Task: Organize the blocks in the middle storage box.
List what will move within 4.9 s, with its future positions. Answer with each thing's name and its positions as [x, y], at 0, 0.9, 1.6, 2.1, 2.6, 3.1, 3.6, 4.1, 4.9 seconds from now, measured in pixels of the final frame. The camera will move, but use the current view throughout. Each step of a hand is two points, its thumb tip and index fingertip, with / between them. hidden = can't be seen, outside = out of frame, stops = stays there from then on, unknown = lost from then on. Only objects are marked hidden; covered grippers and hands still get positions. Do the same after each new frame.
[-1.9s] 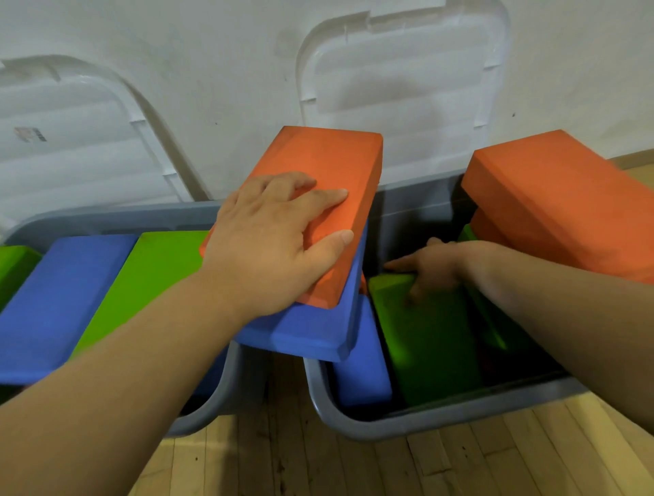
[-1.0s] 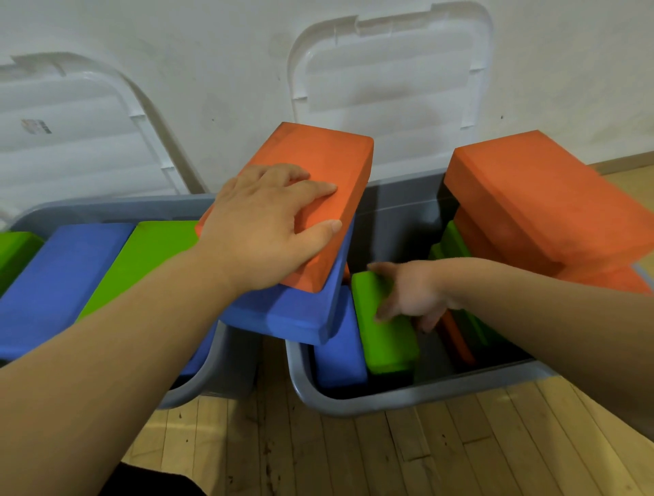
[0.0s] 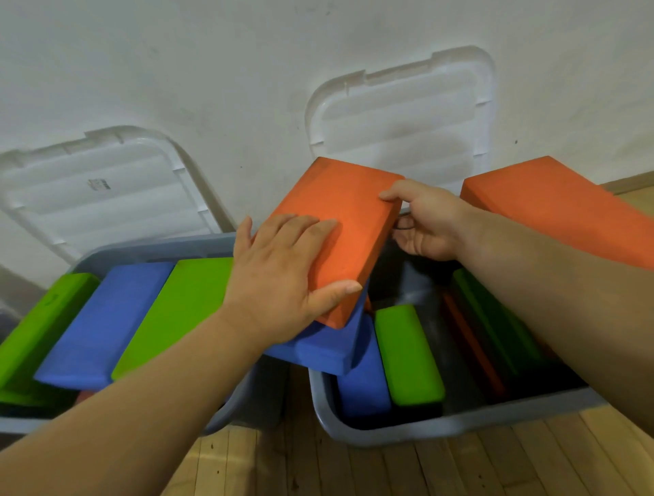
orange foam block: [332, 230] [410, 161] [437, 284] [451, 334] [459, 348] [472, 347] stops
blue foam block: [325, 343] [321, 293] [323, 291] [324, 294] [326, 294] [362, 249] [376, 276] [406, 265] [419, 255]
orange foam block: [557, 210] [557, 210] [557, 210] [557, 210] [557, 210] [557, 210] [557, 210] [557, 210] [574, 227]
left hand: [356, 276]/[329, 227] [325, 293]/[293, 245] [324, 290]/[295, 242] [327, 292]/[297, 244] [328, 290]/[301, 243] [355, 254]/[326, 200] [382, 263]/[352, 208] [406, 254]/[376, 194] [418, 217]/[397, 174]
right hand: [377, 197]/[379, 194] [431, 139]/[484, 73] [417, 262]/[449, 212] [412, 303]/[437, 302] [428, 344]/[434, 284] [392, 264]/[395, 214] [409, 271]/[392, 244] [475, 226]/[496, 175] [494, 211]/[512, 176]

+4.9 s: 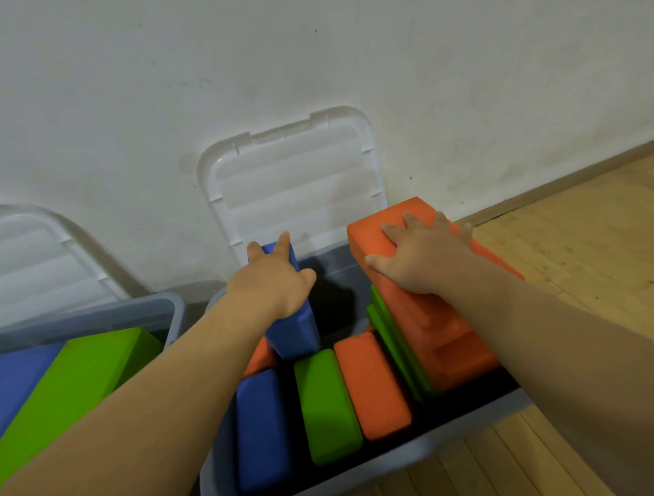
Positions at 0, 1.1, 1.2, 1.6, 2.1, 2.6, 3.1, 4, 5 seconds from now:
blue foam block: [289, 312] [305, 300] [305, 300] [305, 300] [305, 300] [305, 300] [305, 300] hidden hidden
orange foam block: [424, 266] [407, 270] [392, 266] [330, 257] [335, 301] [345, 292] [336, 296] hidden [360, 325]
orange foam block: [450, 346] [450, 346] [450, 346] [450, 346] [450, 346] [450, 346] [450, 346] [364, 295] [303, 337]
green foam block: [403, 340] [403, 340] [403, 340] [403, 340] [403, 340] [403, 340] [403, 340] [403, 340] [431, 343]
left hand: [303, 268]/[282, 228] [409, 305]/[373, 255] [388, 286]/[342, 236] [350, 291]/[318, 244] [322, 251]/[291, 232] [356, 292]/[314, 214] [346, 284]/[325, 264] [353, 281]/[346, 249] [323, 303]/[297, 274]
right hand: [366, 255]/[385, 218] [372, 231]/[394, 209] [366, 213]/[384, 200] [337, 250]/[345, 221] [370, 274]/[385, 228] [368, 302]/[364, 257] [381, 282]/[387, 240] [374, 246]/[394, 233] [388, 287]/[402, 249]

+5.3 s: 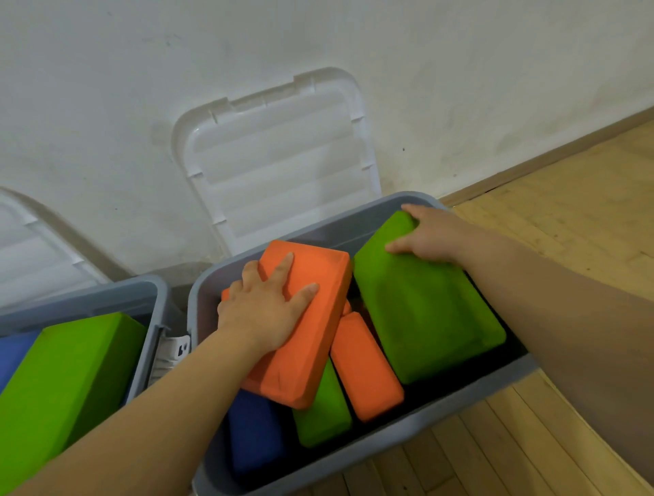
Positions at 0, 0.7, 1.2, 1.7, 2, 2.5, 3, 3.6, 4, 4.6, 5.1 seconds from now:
orange foam block: [294, 320] [295, 350] stops
green foam block: [427, 299] [367, 194] [288, 268] [293, 270] [288, 274] [287, 285] [279, 289] stops
green foam block: [430, 315] [430, 315] [430, 315] [415, 329] [428, 325] [421, 282] [416, 40] [323, 82] [319, 172] [308, 180] [302, 190]
orange foam block: hidden hidden hidden hidden hidden [431, 343] [431, 343] [431, 343] [421, 337] [409, 330] [417, 290]
left hand: [314, 282]/[286, 251] [358, 184]/[331, 153] [322, 223]/[298, 199] [331, 238]/[306, 204] [328, 240]/[304, 206] [328, 246]/[304, 211] [363, 169]/[309, 73] [350, 144]/[359, 61] [342, 214]/[335, 149] [335, 216]/[324, 151] [336, 220]/[326, 158]
right hand: [386, 248]/[402, 203] [369, 99]/[381, 99] [323, 205]/[329, 207] [372, 300]/[387, 257] [371, 272]/[380, 235] [398, 250]/[402, 205] [420, 81]/outside [395, 227]/[396, 175] [398, 277]/[406, 248] [390, 302]/[419, 270] [403, 265]/[413, 204]

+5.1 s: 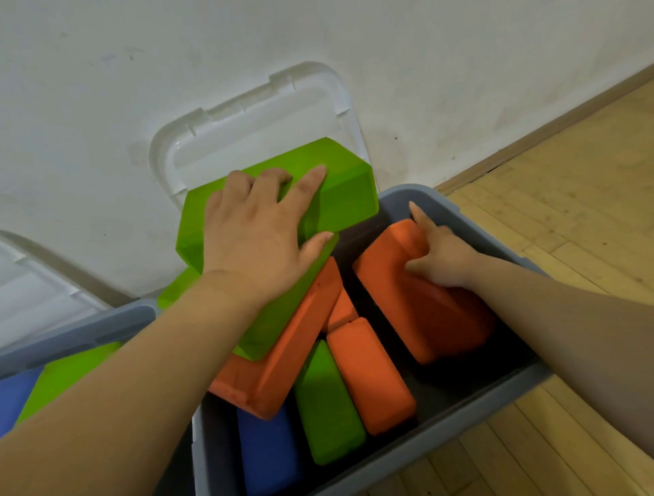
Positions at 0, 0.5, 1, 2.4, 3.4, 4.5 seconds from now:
green foam block: [268, 312] [268, 312] [268, 312] [277, 280] [277, 279] [301, 284]
green foam block: [278, 208] [273, 212] [274, 218] [370, 173] [438, 316] [453, 324]
orange foam block: [421, 291] [415, 300] [419, 321] [410, 342] stops
left hand: [325, 230]/[306, 165] [323, 231]/[299, 167] [324, 239]/[309, 169] [302, 281]/[281, 237] [303, 282]/[281, 240] [287, 293]/[250, 243]
right hand: [405, 264]/[409, 199] [409, 256]/[428, 243] [398, 301]/[395, 245] [382, 214]/[408, 125] [399, 306]/[410, 268] [335, 219]/[358, 207]

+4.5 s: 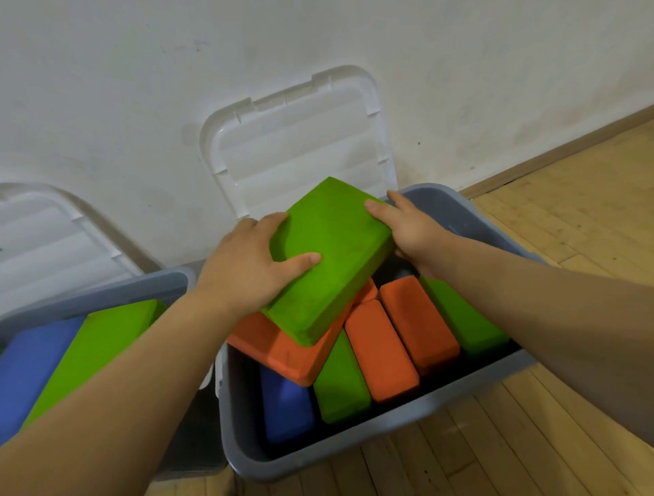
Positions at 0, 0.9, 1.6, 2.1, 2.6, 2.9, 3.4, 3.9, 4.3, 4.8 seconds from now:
orange foam block: [288, 343] [312, 295] [304, 297] [300, 293] [298, 295] [301, 295] [355, 271] [412, 183] [426, 163] [409, 201]
green foam block: [327, 256] [401, 192] [368, 217] [366, 237] [368, 243] [368, 248] [372, 249] stops
left hand: [319, 255]/[286, 214] [348, 287]/[320, 246] [343, 303]/[314, 250] [346, 306]/[316, 249] [342, 306]/[315, 250] [344, 307]/[316, 249] [364, 328]/[366, 249] [385, 312]/[358, 269] [388, 314]/[362, 270] [378, 315]/[354, 271]
right hand: [364, 199]/[382, 196] [397, 221]/[426, 135] [359, 196]/[370, 166] [373, 234]/[374, 230] [371, 220]/[371, 203] [369, 254]/[369, 235] [366, 234]/[357, 224] [432, 180]/[477, 124] [415, 181]/[437, 113] [390, 193]/[405, 150]

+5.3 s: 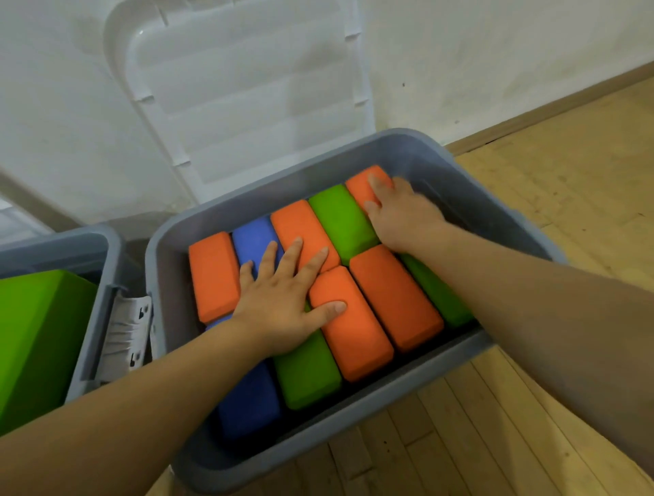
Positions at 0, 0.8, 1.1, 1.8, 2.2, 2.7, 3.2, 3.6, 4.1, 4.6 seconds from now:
left hand: [341, 305]/[324, 246] outside outside outside outside outside outside outside outside outside
right hand: [365, 195]/[373, 170] [32, 258]/[23, 228] outside outside outside outside outside outside outside outside

